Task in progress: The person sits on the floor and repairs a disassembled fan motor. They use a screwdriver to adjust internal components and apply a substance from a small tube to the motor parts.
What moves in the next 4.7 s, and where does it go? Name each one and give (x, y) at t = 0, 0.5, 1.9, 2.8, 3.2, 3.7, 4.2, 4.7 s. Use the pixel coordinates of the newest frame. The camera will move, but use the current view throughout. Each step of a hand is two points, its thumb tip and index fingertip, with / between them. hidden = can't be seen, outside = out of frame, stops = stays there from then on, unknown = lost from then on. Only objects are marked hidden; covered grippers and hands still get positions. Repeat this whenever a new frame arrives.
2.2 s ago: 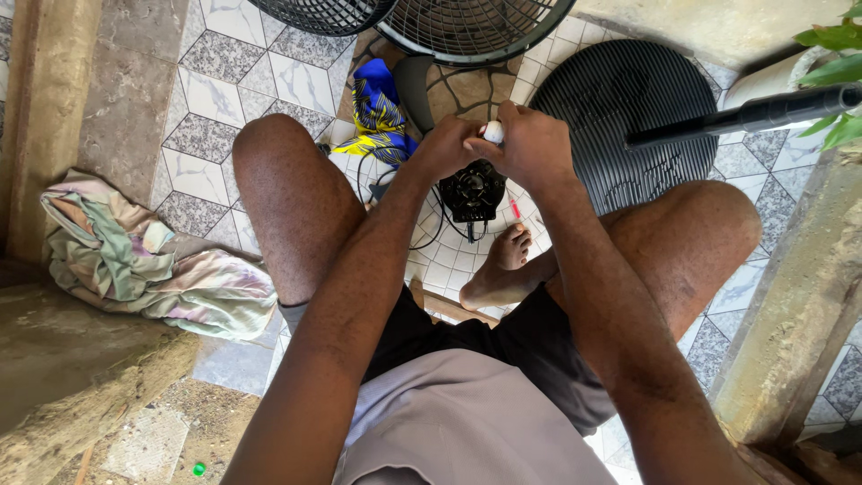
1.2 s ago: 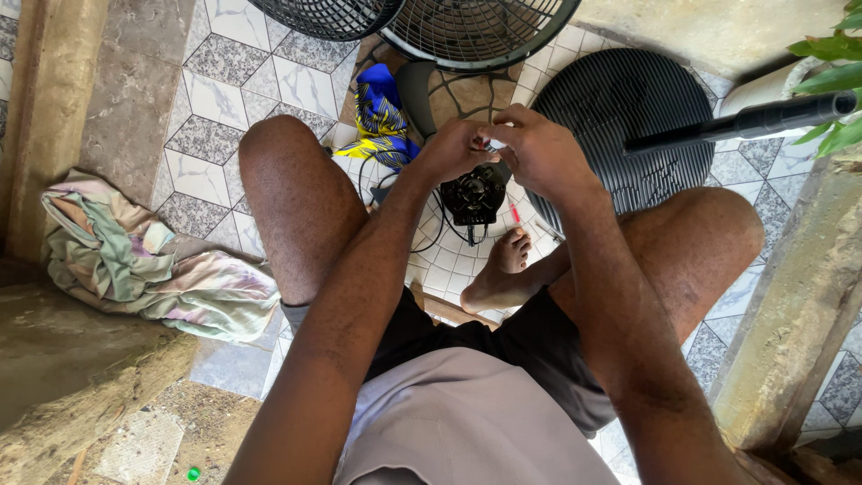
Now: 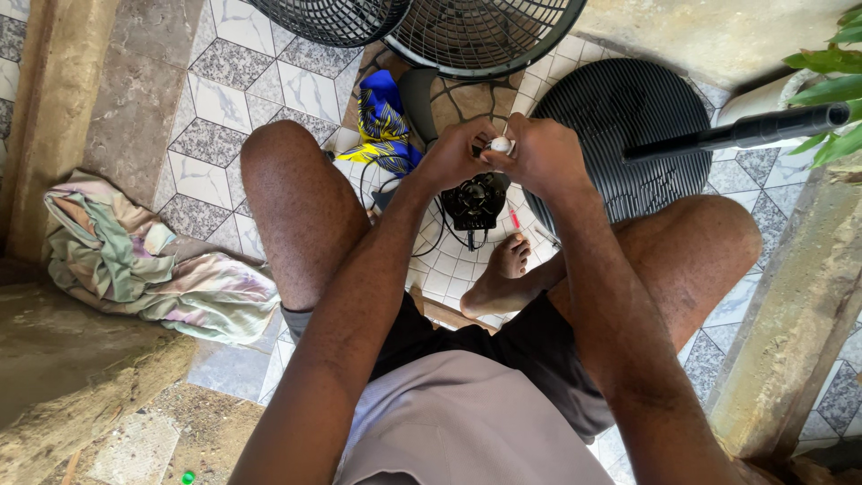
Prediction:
left hand: (502, 167)/(501, 141) (495, 159)/(502, 140) (494, 162)/(506, 142) (501, 168)/(506, 139) (500, 167)/(496, 140) (495, 164)/(494, 150) (488, 164)/(493, 145) (469, 186)/(472, 165)
right hand: (486, 161)/(515, 138) (490, 160)/(503, 137) (503, 161)/(497, 137) (490, 159)/(511, 137) (498, 169)/(490, 135) (490, 163)/(503, 137) stops

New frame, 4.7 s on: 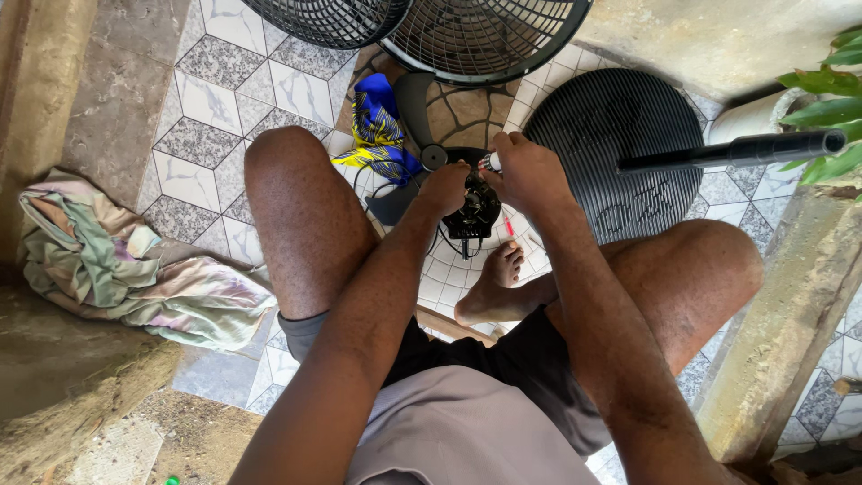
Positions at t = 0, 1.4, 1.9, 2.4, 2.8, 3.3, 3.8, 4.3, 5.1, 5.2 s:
screwdriver with stars-and-stripes handle: (490, 163) (483, 160) (484, 160) (484, 163) (479, 165) (480, 168) (479, 170) (474, 176) hidden hidden
right hand: (482, 176)/(501, 150) (477, 172)/(503, 150) (484, 169)/(492, 143) (472, 165)/(501, 152) (478, 175)/(497, 153) (482, 176)/(483, 156) (478, 176)/(472, 148) (468, 156)/(484, 147) (482, 181)/(463, 154) (484, 181)/(467, 162)

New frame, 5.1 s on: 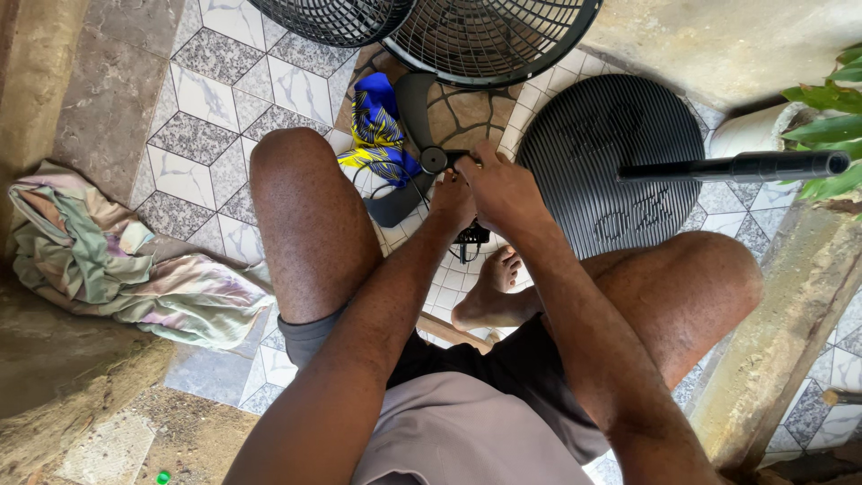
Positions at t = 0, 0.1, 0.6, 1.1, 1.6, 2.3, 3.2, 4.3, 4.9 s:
right hand: (484, 187)/(465, 160) (486, 188)/(469, 168) (448, 182)/(464, 159) (463, 183)/(485, 177) (487, 193)/(476, 179) (475, 190)/(475, 174) (465, 179)/(476, 150) (458, 167)/(476, 182) (461, 179)/(477, 183)

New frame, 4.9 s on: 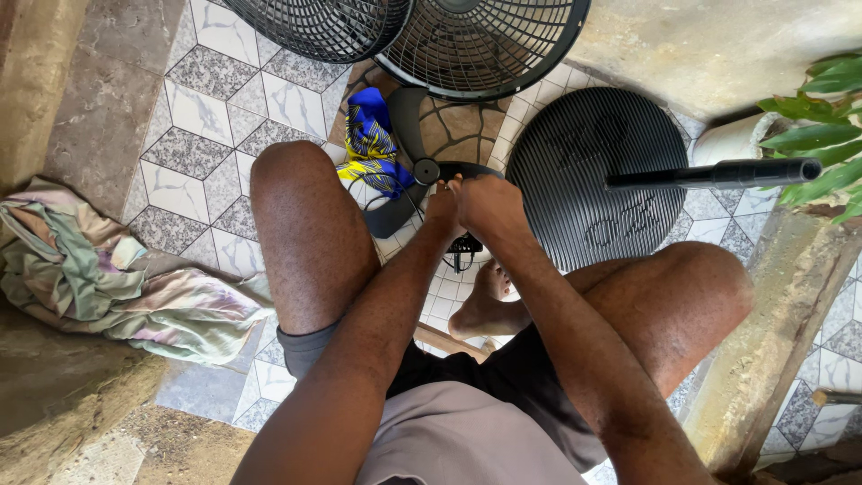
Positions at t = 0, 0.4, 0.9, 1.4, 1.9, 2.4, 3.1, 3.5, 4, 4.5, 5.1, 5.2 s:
screwdriver with stars-and-stripes handle: hidden hidden hidden (480, 195) (484, 169) (451, 196) (398, 200) (351, 202) (352, 214) (374, 213) (409, 202) (423, 206)
left hand: (469, 214)/(464, 195) (470, 207)/(468, 182) (465, 210)/(467, 186) (448, 216)/(456, 195) (433, 157)/(442, 162) (445, 182)/(452, 182) (395, 179)/(401, 182) (330, 183)/(349, 174) (319, 190)/(346, 176) (353, 178)/(367, 176) (410, 175)/(419, 179) (430, 184)/(436, 197)
right hand: (455, 189)/(471, 193) (476, 210)/(460, 198) (477, 202)/(463, 185) (480, 194)/(490, 188) (498, 176)/(496, 167) (451, 228)/(445, 215) (383, 231)/(404, 209) (329, 227)/(349, 213) (320, 234)/(347, 215) (341, 217)/(357, 200) (485, 202)/(475, 186) (502, 200)/(490, 184)

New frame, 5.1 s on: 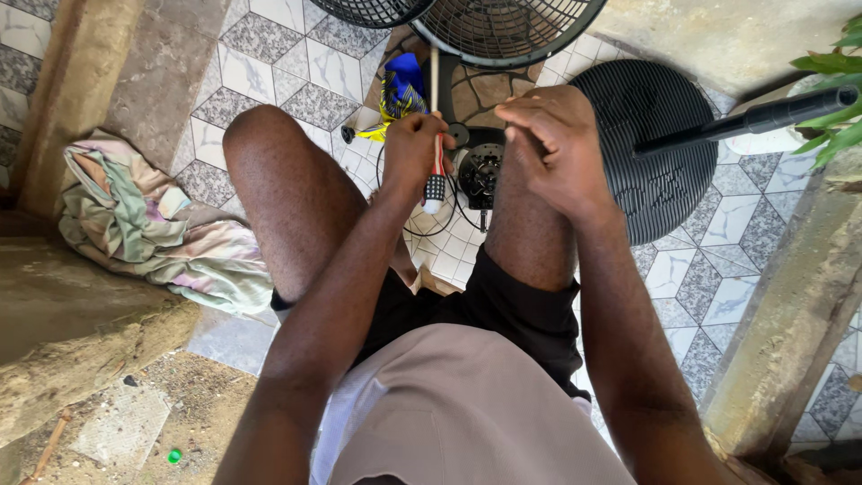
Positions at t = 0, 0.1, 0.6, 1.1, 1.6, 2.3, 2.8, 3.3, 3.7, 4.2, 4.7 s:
screwdriver with stars-and-stripes handle: (435, 145) (448, 149) (431, 147) (424, 142) (469, 167) (433, 148) (414, 130) (388, 177) (379, 181) (385, 189) (392, 191)
left hand: (438, 118)/(446, 124) (456, 126)/(461, 141) (434, 126)/(441, 139) (425, 123)/(433, 132) (467, 149)/(473, 157) (421, 128)/(433, 135) (386, 109)/(409, 134) (362, 180)/(368, 187) (357, 201)/(357, 203) (346, 186)/(343, 185) (359, 167)/(354, 170)
right hand: (507, 127)/(498, 109) (523, 126)/(512, 108) (579, 214)/(592, 180) (598, 220)/(599, 214) (692, 138)/(656, 166) (449, 160)/(460, 142) (427, 150)/(423, 140) (387, 174)/(395, 192) (376, 181)/(379, 193) (382, 187)/(386, 200) (389, 189)/(392, 202)

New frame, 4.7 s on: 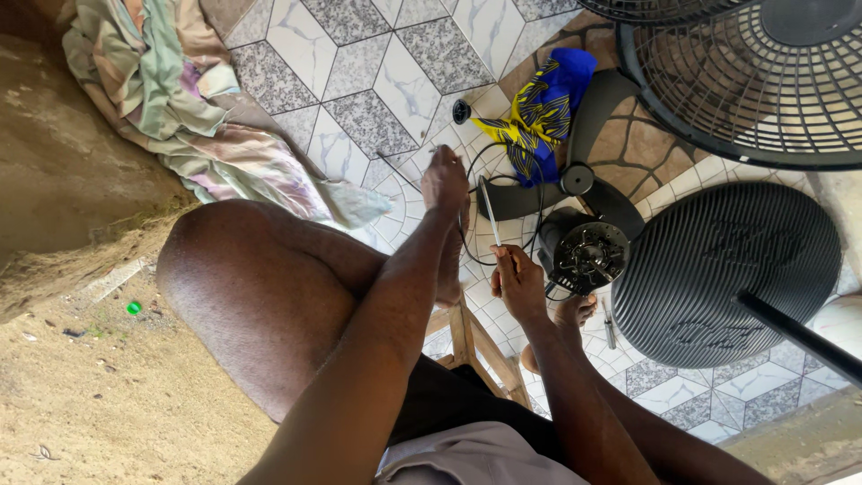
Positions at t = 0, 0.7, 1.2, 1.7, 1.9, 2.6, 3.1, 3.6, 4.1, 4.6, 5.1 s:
screwdriver with stars-and-stripes handle: (498, 247) (531, 266) (534, 274) (557, 291) (584, 305) (676, 375) (673, 383) (635, 354) (625, 334) stops
left hand: (461, 159)/(454, 159) (506, 155)/(506, 149) (513, 150)/(513, 147) (529, 167)/(524, 166) (559, 190)/(556, 186) (638, 327)/(628, 322) (637, 342)/(623, 343) (561, 309)/(549, 301) (568, 307)/(567, 297) (568, 302)/(569, 303) (562, 297)/(562, 300)
right hand: (498, 250)/(488, 253) (533, 275)/(519, 271) (535, 282)/(520, 276) (558, 296)/(543, 299) (587, 310)/(566, 312) (645, 367)/(646, 357) (644, 372)/(643, 366) (614, 349)/(607, 344) (615, 325)/(603, 322) stops

